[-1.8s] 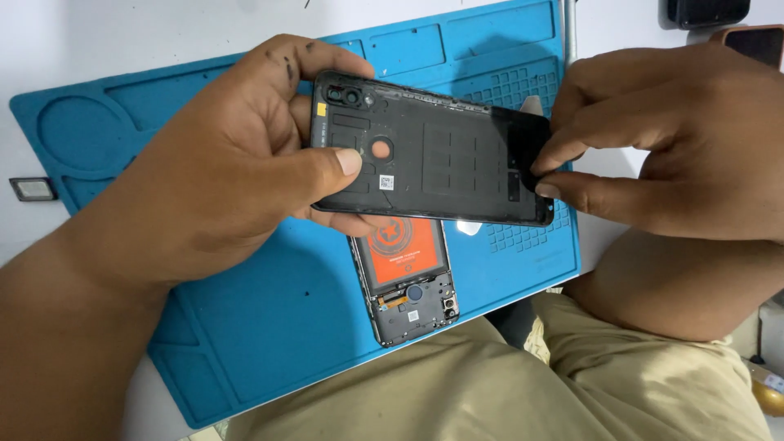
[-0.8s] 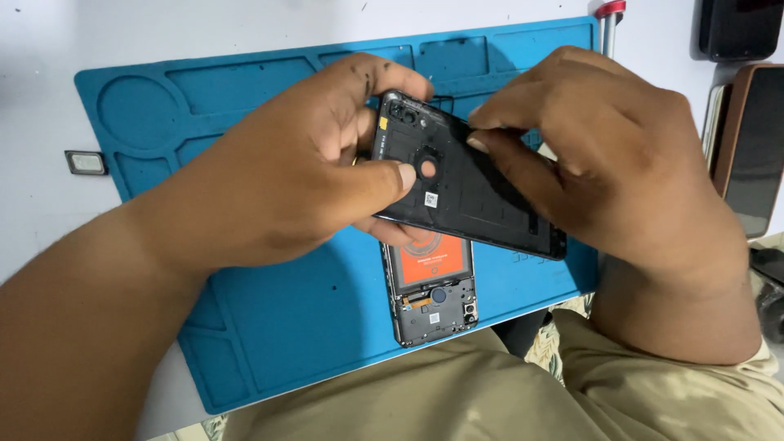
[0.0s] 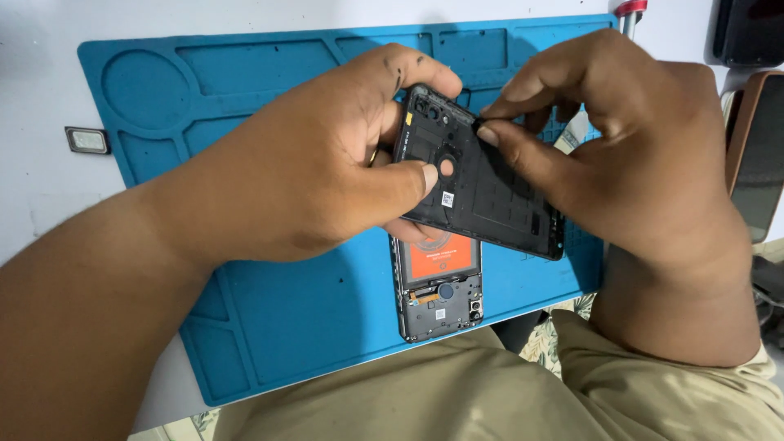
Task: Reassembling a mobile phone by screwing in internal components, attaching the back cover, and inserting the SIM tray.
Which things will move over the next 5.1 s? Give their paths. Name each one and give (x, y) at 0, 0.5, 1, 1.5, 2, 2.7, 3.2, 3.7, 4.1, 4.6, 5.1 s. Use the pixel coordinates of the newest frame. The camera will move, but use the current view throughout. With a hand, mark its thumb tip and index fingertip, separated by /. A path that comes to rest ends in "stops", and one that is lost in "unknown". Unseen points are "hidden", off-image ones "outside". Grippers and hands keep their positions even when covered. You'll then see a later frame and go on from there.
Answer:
dark blue ASUS back cover: (480, 181) (480, 183) (479, 181) (480, 186) (491, 171) (571, 132) (607, 83) (636, 80) (637, 75) (665, 55) (752, 26)
phone body with orange battery: (439, 257) (439, 257) (439, 257) (439, 257) (439, 257) (439, 257) (433, 213) (417, 223) (424, 246) (395, 203) (423, 184)
left hand: (431, 167)/(461, 101) (431, 164)/(462, 94) (430, 164)/(461, 91) (428, 161)/(460, 89) (434, 146)/(455, 79) (436, 142)/(358, 86) (479, 278)/(423, 230) (418, 297)/(352, 214) (427, 329)/(372, 211) (350, 272)/(291, 160) (315, 52)/(353, 83)
right hand: (488, 121)/(523, 98) (503, 124)/(493, 97) (488, 116)/(484, 118) (469, 102)/(476, 105) (509, 118)/(517, 49) (580, 184)/(582, 165) (652, 65)/(680, 67) (680, 44)/(719, 64) (699, 36)/(728, 32) (734, 21)/(774, 6) outside

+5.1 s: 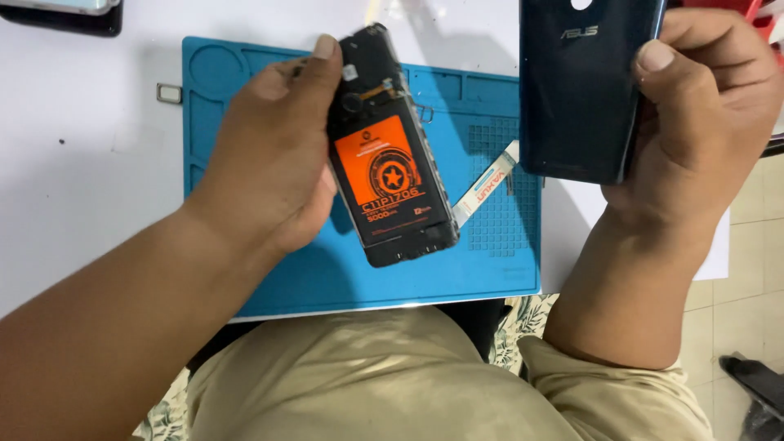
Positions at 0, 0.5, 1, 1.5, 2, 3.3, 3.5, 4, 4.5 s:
dark blue ASUS back cover: (584, 71) (578, 86) (463, 142) (422, 139) (435, 144) (448, 187) (446, 184) (378, 81) (379, 76)
phone body with orange battery: (385, 149) (412, 154) (380, 156) (423, 143) (436, 145) (449, 189) (447, 185) (384, 82) (384, 77)
left hand: (323, 41)/(345, 72) (368, 72)/(407, 92) (310, 43)/(429, 43) (301, 45)/(418, 33) (403, 116)/(427, 80) (437, 163)/(460, 123) (435, 157)/(456, 113) (334, 59)/(330, 8) (329, 54)/(325, 1)
right hand: (646, 52)/(650, 38) (653, 71)/(636, 56) (516, 137)/(517, 119) (482, 134)/(478, 117) (486, 134)/(487, 115) (463, 121)/(472, 82) (464, 122)/(483, 59) (419, 178)/(434, 153) (407, 186)/(421, 202)

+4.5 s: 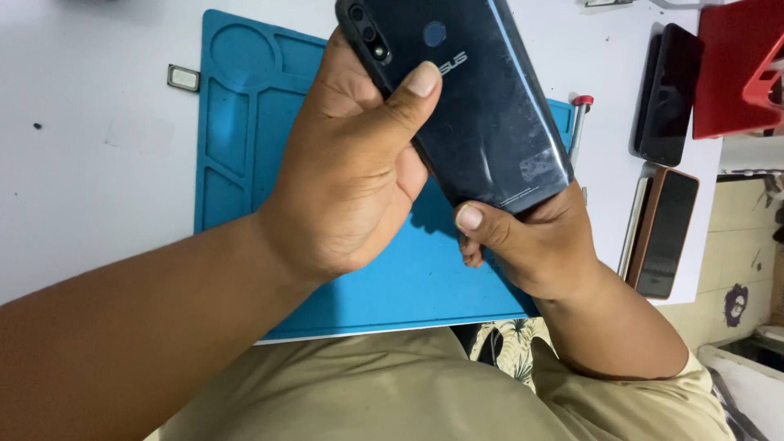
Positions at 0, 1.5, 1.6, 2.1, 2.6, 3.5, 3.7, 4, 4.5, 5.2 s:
dark blue ASUS back cover: (463, 96) (482, 220) (486, 233) (490, 229) (505, 247) (579, 224) (595, 219) (615, 197) (510, 234) (461, 126)
phone body with orange battery: (463, 96) (482, 220) (486, 233) (490, 229) (505, 247) (576, 224) (593, 219) (613, 197) (510, 234) (461, 126)
left hand: (430, 71)/(432, 6) (497, 171)/(503, 144) (503, 183)/(506, 164) (498, 174)/(506, 163) (489, 147)/(473, 208) (535, 251)/(497, 291) (534, 266)/(485, 310) (544, 292)/(484, 340) (518, 180)/(531, 198) (446, 95)/(453, 62)
right hand: (462, 212)/(470, 227) (531, 183)/(547, 232) (547, 164)/(563, 222) (555, 157)/(569, 216) (575, 171)/(566, 224) (692, 152)/(612, 120) (717, 141)/(615, 106) (724, 124)/(626, 88) (595, 140)/(551, 174) (498, 218)/(534, 244)

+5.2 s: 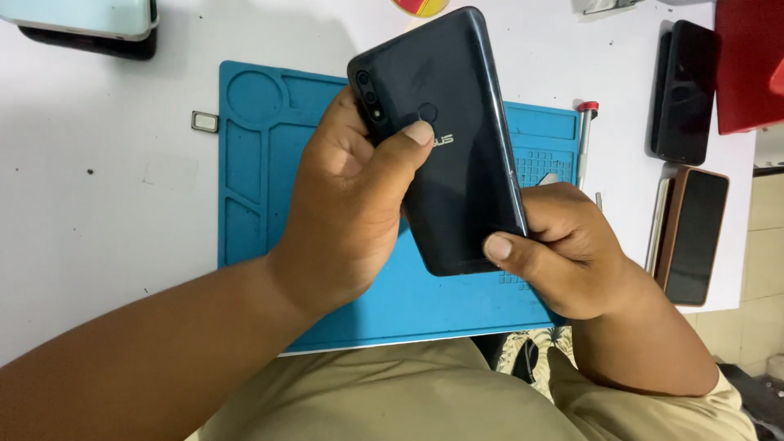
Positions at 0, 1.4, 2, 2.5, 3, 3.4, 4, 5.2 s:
dark blue ASUS back cover: (446, 153) (477, 221) (407, 260) (416, 314) (416, 313) (409, 317) hidden hidden
phone body with orange battery: (446, 153) (455, 221) (429, 248) (426, 303) (424, 297) (411, 303) (432, 185) (438, 284)
left hand: (424, 128)/(430, 97) (465, 166)/(464, 156) (425, 146)/(484, 188) (458, 178)/(450, 278) (463, 177)/(467, 250) (443, 166)/(453, 271) (447, 123)/(469, 150) (506, 232)/(516, 215)
right hand: (490, 236)/(530, 259) (475, 291)/(505, 291) (540, 224)/(519, 236) (484, 275)/(483, 253) (479, 276)/(459, 273) (460, 272)/(442, 278) (551, 181)/(515, 168) (528, 264)/(516, 245)

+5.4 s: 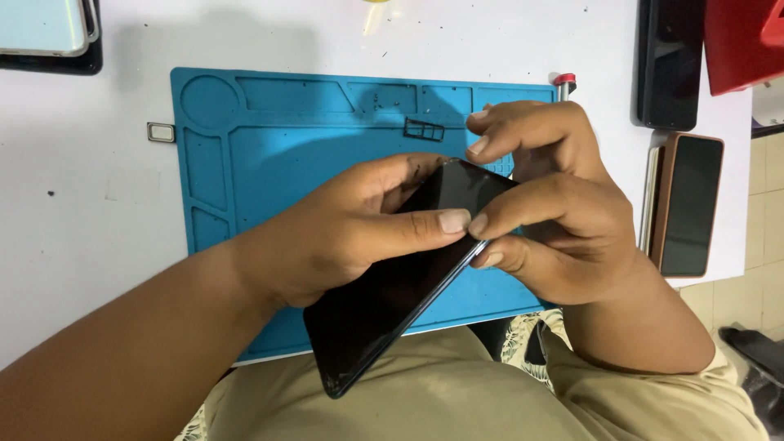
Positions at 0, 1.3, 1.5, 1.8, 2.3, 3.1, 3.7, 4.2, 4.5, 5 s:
dark blue ASUS back cover: hidden hidden hidden hidden (359, 177) (414, 203) hidden hidden hidden (387, 288)
phone body with orange battery: (404, 277) (408, 194) (406, 193) (386, 215) (356, 177) (414, 203) (356, 207) (356, 211) (379, 272) (387, 286)
black SIM tray: (424, 129) (424, 129) (424, 129) (424, 129) hidden hidden hidden (492, 142) (522, 160) (491, 195)
left hand: (461, 215)/(487, 193) (441, 186)/(398, 74) (443, 187)/(391, 75) (410, 154)/(406, 109) (325, 77)/(432, 103) (426, 160)/(470, 120) (369, 94)/(437, 134) (393, 151)/(423, 154) (444, 227)/(466, 226) (455, 260)/(475, 256)
right hand: (485, 251)/(480, 228) (494, 242)/(469, 206) (492, 230)/(471, 194) (529, 150)/(515, 112) (434, 140)/(434, 135) (454, 165)/(438, 161) (423, 158)/(438, 154) (496, 145)/(497, 106) (535, 164)/(541, 118) (499, 200)/(504, 169)

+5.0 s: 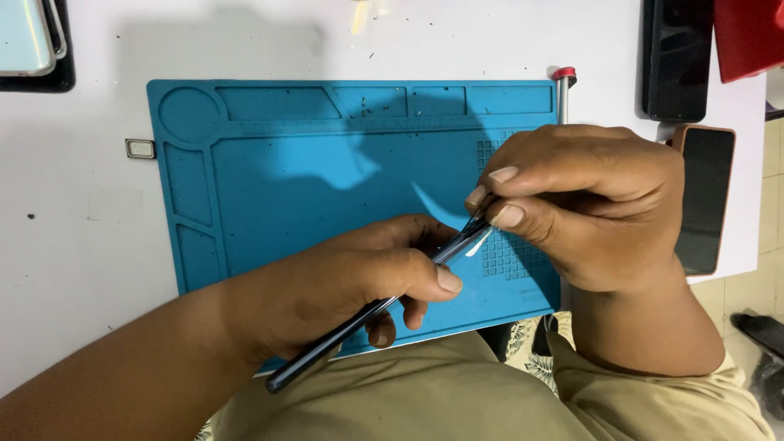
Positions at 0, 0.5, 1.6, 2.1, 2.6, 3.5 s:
dark blue ASUS back cover: (380, 306) (380, 307) (401, 199) (418, 171) (433, 142) (385, 161)
phone body with orange battery: (380, 304) (380, 304) (401, 199) (418, 171) (433, 142) (389, 160)
left hand: (448, 279)/(473, 267) (447, 280)/(474, 267) (390, 163)/(376, 109) (407, 162)/(378, 217) (410, 174)/(375, 238) (443, 202)/(394, 166)
right hand: (494, 213)/(498, 181) (504, 208)/(509, 180) (436, 196)/(436, 182) (465, 149)/(454, 148) (465, 157)/(433, 164) (434, 264)/(389, 235)

